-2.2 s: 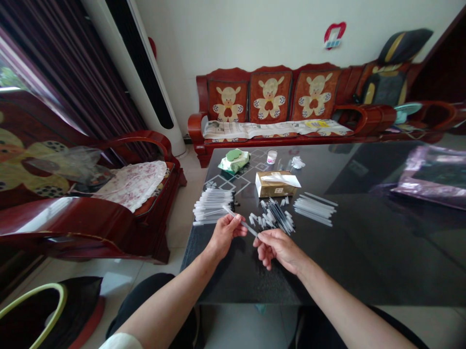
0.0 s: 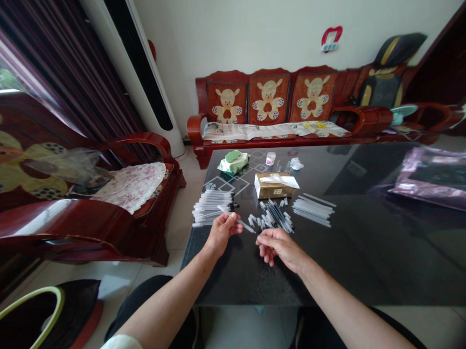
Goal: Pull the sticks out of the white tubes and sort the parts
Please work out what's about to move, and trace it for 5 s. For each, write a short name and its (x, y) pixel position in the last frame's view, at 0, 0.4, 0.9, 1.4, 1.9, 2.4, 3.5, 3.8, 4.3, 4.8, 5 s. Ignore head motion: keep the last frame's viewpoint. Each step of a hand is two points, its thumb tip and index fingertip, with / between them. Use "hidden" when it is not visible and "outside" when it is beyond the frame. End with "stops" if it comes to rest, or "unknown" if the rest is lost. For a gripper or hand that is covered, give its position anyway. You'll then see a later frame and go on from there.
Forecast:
translucent white tube: (236, 219) (235, 219) (238, 221) (220, 208) (246, 226) (268, 252) (310, 218) hidden hidden hidden hidden
thin dark stick: hidden hidden (252, 230) (283, 217) hidden hidden hidden hidden hidden hidden hidden
small translucent end cap: hidden hidden hidden hidden hidden hidden (239, 222) (240, 223) (241, 225) (256, 240) (259, 235)
left hand: (236, 214)/(239, 219) (237, 215)/(239, 219) (240, 218)/(242, 221) (222, 204)/(224, 207) (251, 226)/(256, 227) (251, 227)/(255, 228) (238, 217)/(239, 221) (237, 218)/(239, 222) (239, 219)/(240, 224) (257, 234)/(258, 240) (254, 232)/(256, 234)
right hand: (259, 237)/(258, 245) (282, 225)/(285, 229) (262, 234)/(260, 243) (294, 225)/(293, 231) (259, 238)/(258, 249) (259, 238)/(253, 249) (303, 218)/(304, 221) (306, 220)/(305, 219) (316, 225)/(312, 227) (258, 243)/(260, 254) (265, 239)/(267, 248)

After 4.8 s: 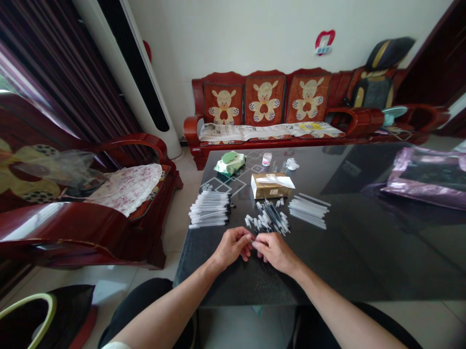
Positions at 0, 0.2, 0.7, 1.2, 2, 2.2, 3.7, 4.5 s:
translucent white tube: hidden hidden hidden (208, 227) (238, 225) (236, 224) stops
left hand: (252, 235)/(254, 240) (250, 233)/(252, 234) (216, 218)/(219, 218) (218, 230)/(221, 228) (237, 220)/(242, 226) (236, 219)/(241, 223) (234, 218)/(238, 221) (235, 218)/(238, 222)
right hand: (253, 243)/(256, 254) (261, 239)/(263, 248) (274, 222)/(276, 228) (275, 221)/(274, 227) (254, 234)/(252, 245) (255, 232)/(250, 248) (253, 239)/(255, 242) (282, 229)/(282, 232)

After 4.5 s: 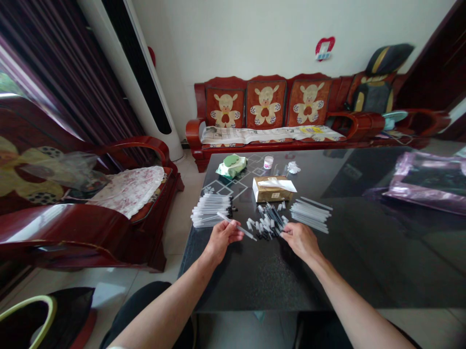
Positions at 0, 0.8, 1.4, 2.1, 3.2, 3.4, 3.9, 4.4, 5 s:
translucent white tube: (236, 226) (239, 228) (220, 213) (244, 231) (268, 253) (265, 251) (273, 245) (311, 220) (311, 229)
thin dark stick: hidden (252, 238) (294, 220) (272, 216) hidden hidden hidden hidden hidden
left hand: (237, 221)/(240, 225) (240, 223)/(243, 229) (222, 211)/(224, 213) (245, 227)/(249, 230) (255, 240)/(255, 245) (252, 240)/(251, 247) (240, 225)/(235, 238) (241, 229)/(237, 243) (241, 231)/(238, 245)
right hand: (284, 233)/(285, 236) (266, 237)/(269, 249) (303, 226)/(305, 231) (278, 226)/(279, 235) (261, 244)/(256, 262) (258, 244)/(259, 260) (266, 243)/(268, 250) (302, 222)/(302, 225) (307, 226)/(308, 226)

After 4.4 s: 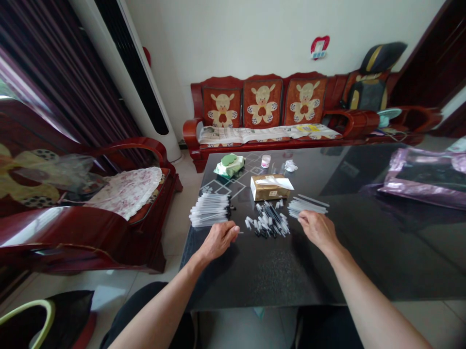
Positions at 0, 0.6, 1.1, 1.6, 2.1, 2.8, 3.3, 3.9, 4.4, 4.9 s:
translucent white tube: hidden hidden hidden hidden hidden hidden hidden (218, 245) (238, 245) (240, 224)
left hand: (239, 227)/(236, 241) (239, 229)/(236, 243) (240, 231)/(237, 245) (241, 233)/(237, 246) (247, 242)/(244, 241) (233, 230)/(236, 227) (215, 221)/(218, 216) (224, 227)/(222, 221) (241, 246)/(242, 245) (241, 227)/(245, 233)
right hand: (299, 219)/(299, 222) (304, 222)/(305, 223) (309, 223)/(311, 226) (309, 223)/(310, 224) (284, 223)/(284, 228) (276, 228)/(274, 234) (273, 219)/(273, 222) (272, 221)/(272, 225) (258, 234)/(259, 248) (256, 232)/(253, 244)

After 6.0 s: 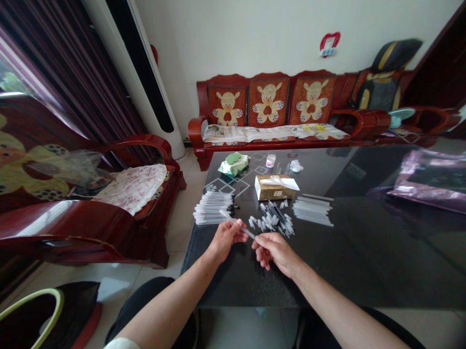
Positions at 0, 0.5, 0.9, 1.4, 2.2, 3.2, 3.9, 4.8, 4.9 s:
translucent white tube: (238, 225) (238, 225) (238, 225) (238, 225) (236, 224) (223, 213) (235, 223) (261, 243) (268, 252)
thin dark stick: hidden hidden hidden hidden hidden (310, 215) (287, 215) (291, 218) (291, 218)
left hand: (242, 220)/(246, 228) (242, 220)/(246, 228) (242, 220)/(246, 228) (241, 220)/(245, 227) (240, 220)/(244, 227) (228, 211)/(231, 215) (241, 220)/(240, 223) (244, 222)/(248, 222) (252, 228)/(254, 229)
right hand: (257, 237)/(254, 248) (256, 241)/(257, 244) (257, 236)/(255, 245) (256, 240)/(255, 248) (280, 228)/(281, 230) (323, 222)/(325, 229) (295, 223)/(296, 227) (263, 237)/(257, 248) (260, 238)/(254, 250)

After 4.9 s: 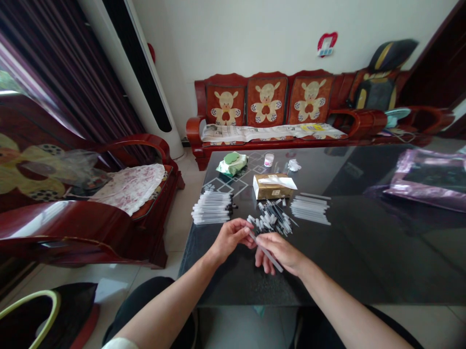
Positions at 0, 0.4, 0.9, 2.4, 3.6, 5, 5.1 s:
translucent white tube: (266, 251) (264, 247) (266, 243) (315, 220) hidden hidden hidden
small translucent end cap: hidden hidden hidden (242, 231) (264, 234) hidden hidden
left hand: (249, 228)/(252, 228) (250, 230)/(249, 238) (248, 232)/(245, 242) (240, 228)/(237, 243) (247, 235)/(248, 237) (220, 224)/(226, 219) (220, 224)/(227, 219)
right hand: (257, 237)/(252, 249) (256, 239)/(255, 254) (256, 242)/(257, 245) (304, 220)/(302, 222) (266, 234)/(267, 242) (269, 224)/(267, 227) (265, 229)/(262, 231)

